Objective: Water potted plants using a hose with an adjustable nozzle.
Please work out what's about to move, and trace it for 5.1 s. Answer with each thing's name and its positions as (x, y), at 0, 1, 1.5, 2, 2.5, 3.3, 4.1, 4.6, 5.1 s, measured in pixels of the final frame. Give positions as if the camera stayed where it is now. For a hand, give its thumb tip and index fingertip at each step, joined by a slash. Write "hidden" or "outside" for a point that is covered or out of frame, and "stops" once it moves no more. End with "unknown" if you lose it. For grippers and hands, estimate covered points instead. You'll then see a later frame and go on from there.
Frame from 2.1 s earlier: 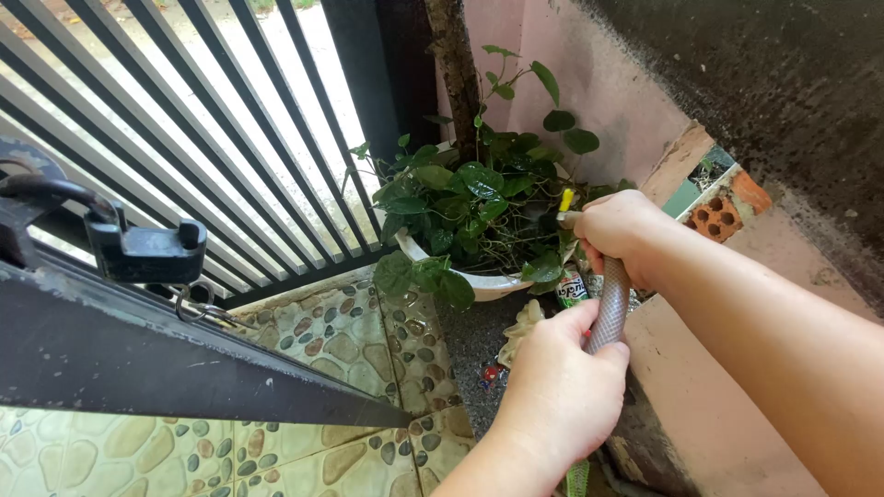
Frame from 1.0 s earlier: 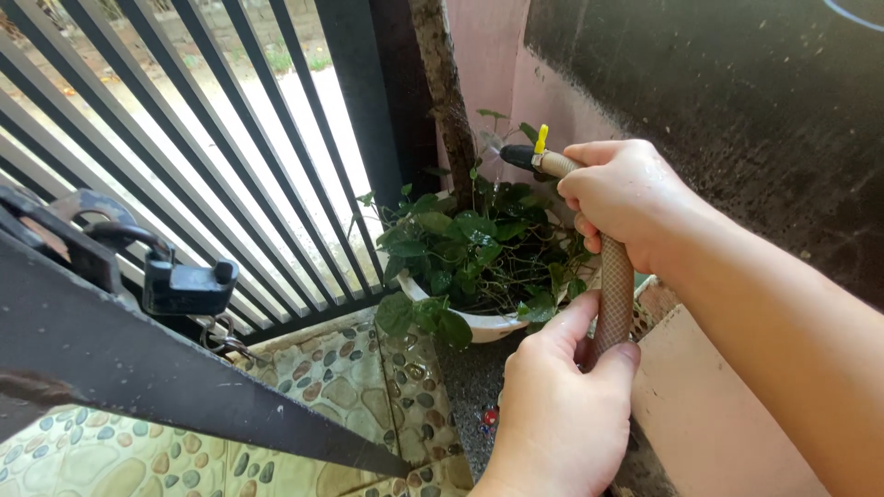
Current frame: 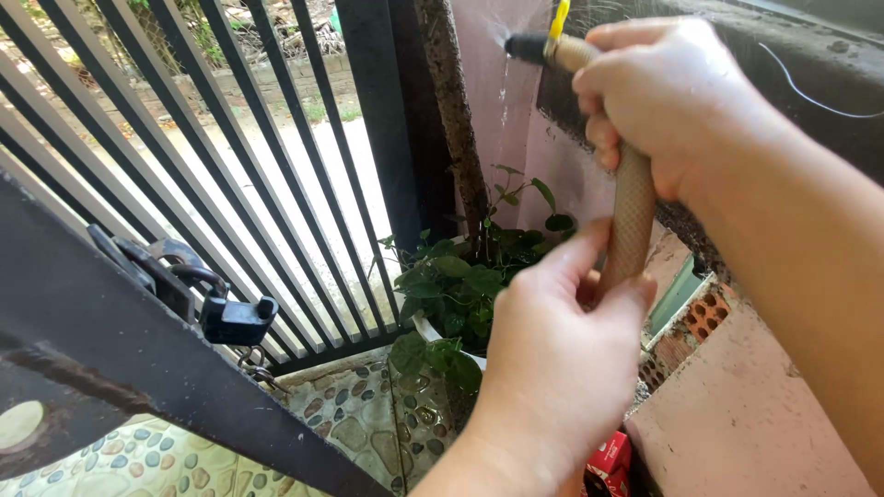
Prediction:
tan garden hose with black nozzle and yellow clamp: (633, 159) (611, 267) (573, 322) (562, 288) (569, 279) (515, 253) (482, 231) (458, 220) (456, 220)
left hand: (647, 279)/(641, 236) (513, 249)/(521, 264) (406, 164)/(418, 180) (414, 156)/(433, 178) (426, 151)/(441, 177) (386, 143)/(406, 156) (372, 153)/(380, 164) (330, 155)/(341, 167) (324, 155)/(336, 168)
right hand: (581, 82)/(565, 44) (569, 213)/(555, 190) (539, 305)/(528, 259) (525, 268)/(516, 222) (540, 255)/(532, 216) (479, 224)/(466, 182) (448, 214)/(432, 172) (420, 206)/(402, 170) (420, 210)/(404, 172)

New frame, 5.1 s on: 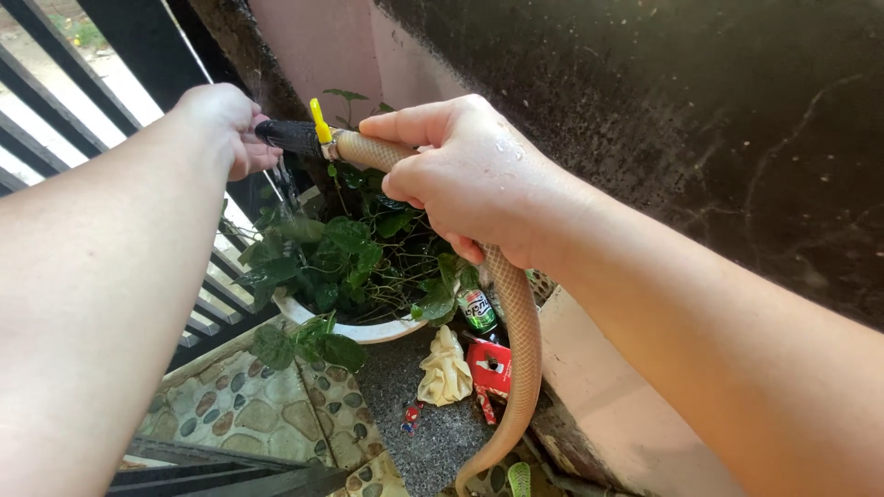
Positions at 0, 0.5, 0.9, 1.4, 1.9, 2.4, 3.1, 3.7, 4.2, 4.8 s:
tan garden hose with black nozzle and yellow clamp: (449, 193) (490, 208) (536, 243) (510, 336) (534, 339) (545, 284) (491, 231) (503, 260) (530, 290) (680, 328)
left hand: (244, 103)/(265, 119) (292, 100)/(309, 119) (364, 133)/(368, 145) (488, 257)/(511, 279) (526, 273)/(537, 266) (540, 231)/(513, 212) (481, 162)/(493, 160) (484, 198)/(502, 208) (483, 233)/(499, 242) (654, 375)/(685, 401)
right hand: (398, 190)/(362, 129) (441, 203)/(409, 138) (492, 224)/(468, 175) (502, 316)/(493, 301) (499, 191)/(493, 176) (482, 113)/(482, 122) (469, 46)/(465, 56) (488, 141)/(478, 117) (534, 279)/(529, 255) (630, 278)/(631, 241)

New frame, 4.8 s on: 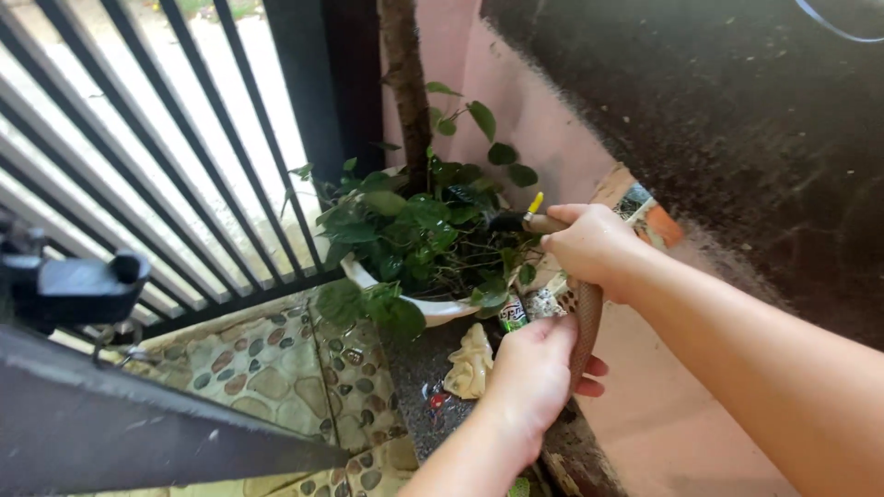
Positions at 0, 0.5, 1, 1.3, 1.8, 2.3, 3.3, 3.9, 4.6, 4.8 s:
tan garden hose with black nozzle and yellow clamp: (587, 276) (594, 282) (545, 272) (549, 280) (539, 268) (533, 262) (506, 235) (512, 245) (549, 262) (542, 239)
left hand: (570, 315)/(596, 333) (609, 322)/(599, 347) (547, 303)/(547, 315) (557, 314)/(556, 331) (550, 300)/(548, 313) (547, 293)/(544, 304) (520, 264)/(520, 271) (527, 277)/(525, 279) (565, 302)/(561, 309) (560, 280)/(555, 287)
right hand: (546, 242)/(545, 214) (552, 253)/(535, 236) (516, 247)/(508, 248) (519, 256)/(506, 256) (507, 250)/(493, 234) (496, 242)/(487, 219) (469, 214)/(456, 195) (473, 224)/(462, 203) (510, 238)/(502, 217) (503, 215)/(495, 191)

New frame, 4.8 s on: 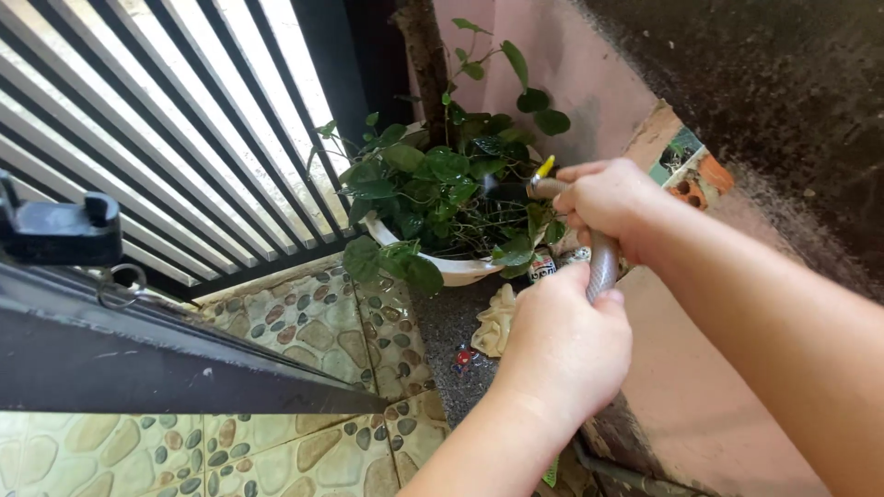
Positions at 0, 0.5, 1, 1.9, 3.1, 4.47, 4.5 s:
tan garden hose with black nozzle and yellow clamp: (602, 237) (643, 171) (654, 165) (600, 149) (564, 120) (564, 129) (564, 129)
left hand: (616, 290)/(608, 297) (658, 219)/(651, 222) (666, 215)/(660, 220) (593, 198)/(596, 204) (573, 160)/(570, 165) stops
right hand: (560, 204)/(555, 176) (597, 140)/(589, 108) (607, 131)/(599, 100) (571, 116)/(573, 79) (526, 99)/(519, 68) (532, 107)/(526, 85) (532, 107)/(526, 84)

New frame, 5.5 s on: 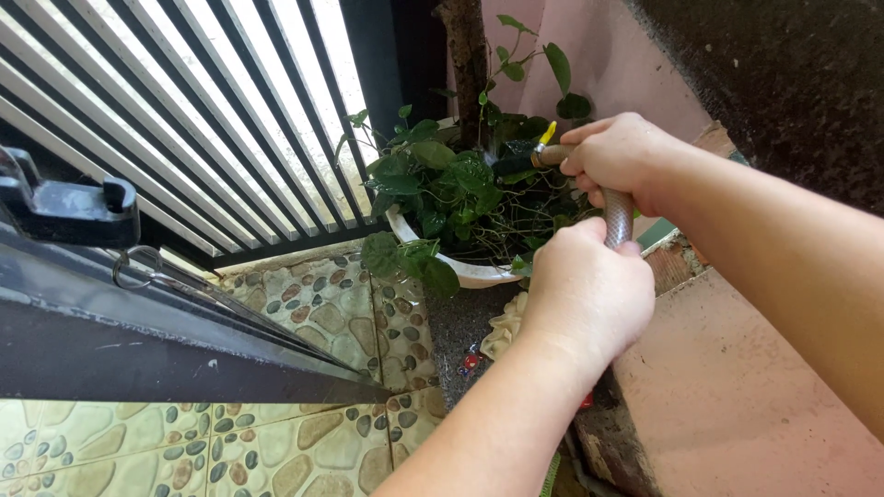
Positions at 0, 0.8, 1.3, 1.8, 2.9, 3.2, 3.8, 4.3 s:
tan garden hose with black nozzle and yellow clamp: (616, 200) (632, 324) (608, 336) (557, 279) (593, 276) (594, 263) (626, 284) (623, 275)
left hand: (630, 248)/(629, 253) (637, 400)/(632, 397) (598, 420)/(596, 410) (537, 337)/(541, 345) (568, 347)/(573, 255) (562, 351)/(565, 269) (600, 368)/(605, 336) (593, 353)/(616, 319)
right hand: (569, 170)/(558, 143) (585, 266)/(578, 232) (566, 278)/(564, 243) (527, 232)/(530, 202) (564, 226)/(560, 210) (578, 209)/(572, 210) (596, 228)/(590, 230) (594, 211)/(589, 195)

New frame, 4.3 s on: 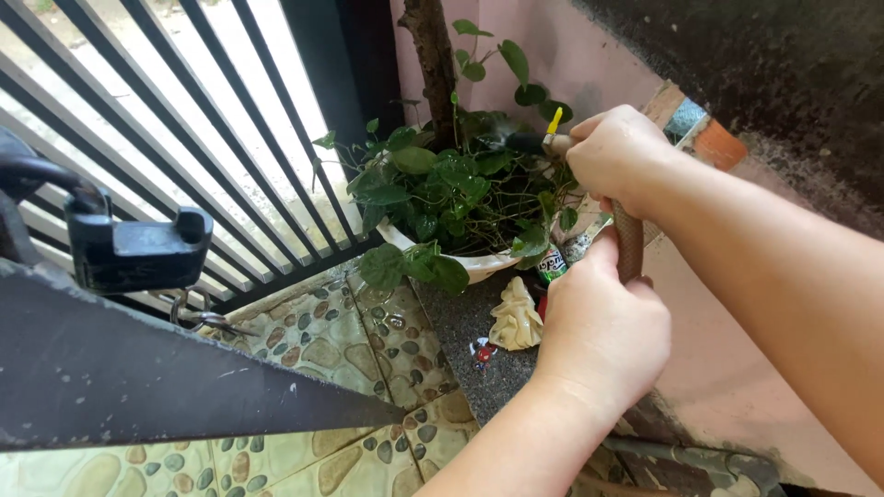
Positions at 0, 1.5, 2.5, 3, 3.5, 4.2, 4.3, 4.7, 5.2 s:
tan garden hose with black nozzle and yellow clamp: (624, 207) (567, 234) (546, 290) outside outside hidden hidden hidden hidden
left hand: (636, 284)/(640, 247) (589, 309)/(576, 282) (470, 296)/(484, 293) (671, 348)/(668, 374) outside unknown
right hand: (572, 157)/(559, 144) (533, 195)/(525, 181) (501, 236)/(487, 218) outside outside unknown

